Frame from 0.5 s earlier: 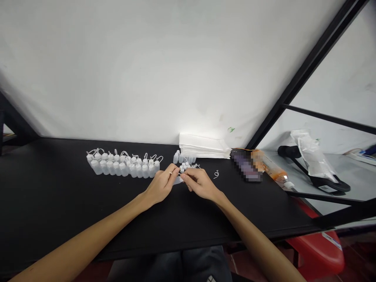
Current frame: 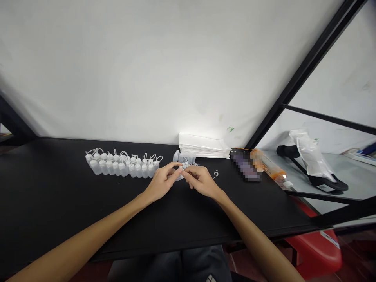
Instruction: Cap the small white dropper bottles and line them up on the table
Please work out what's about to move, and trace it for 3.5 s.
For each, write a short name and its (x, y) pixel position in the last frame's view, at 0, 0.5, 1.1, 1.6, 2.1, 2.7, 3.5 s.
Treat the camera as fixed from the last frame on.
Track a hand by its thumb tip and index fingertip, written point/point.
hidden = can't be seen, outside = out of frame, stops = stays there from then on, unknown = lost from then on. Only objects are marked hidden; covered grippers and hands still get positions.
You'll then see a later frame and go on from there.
left hand: (181, 169)/(183, 168) (180, 166)/(178, 177) stops
right hand: (183, 172)/(186, 183) (195, 159)/(195, 159) (193, 163)/(192, 166) (190, 166)/(188, 165) (190, 166)/(188, 163) (189, 166)/(189, 163) (187, 168)/(187, 167)

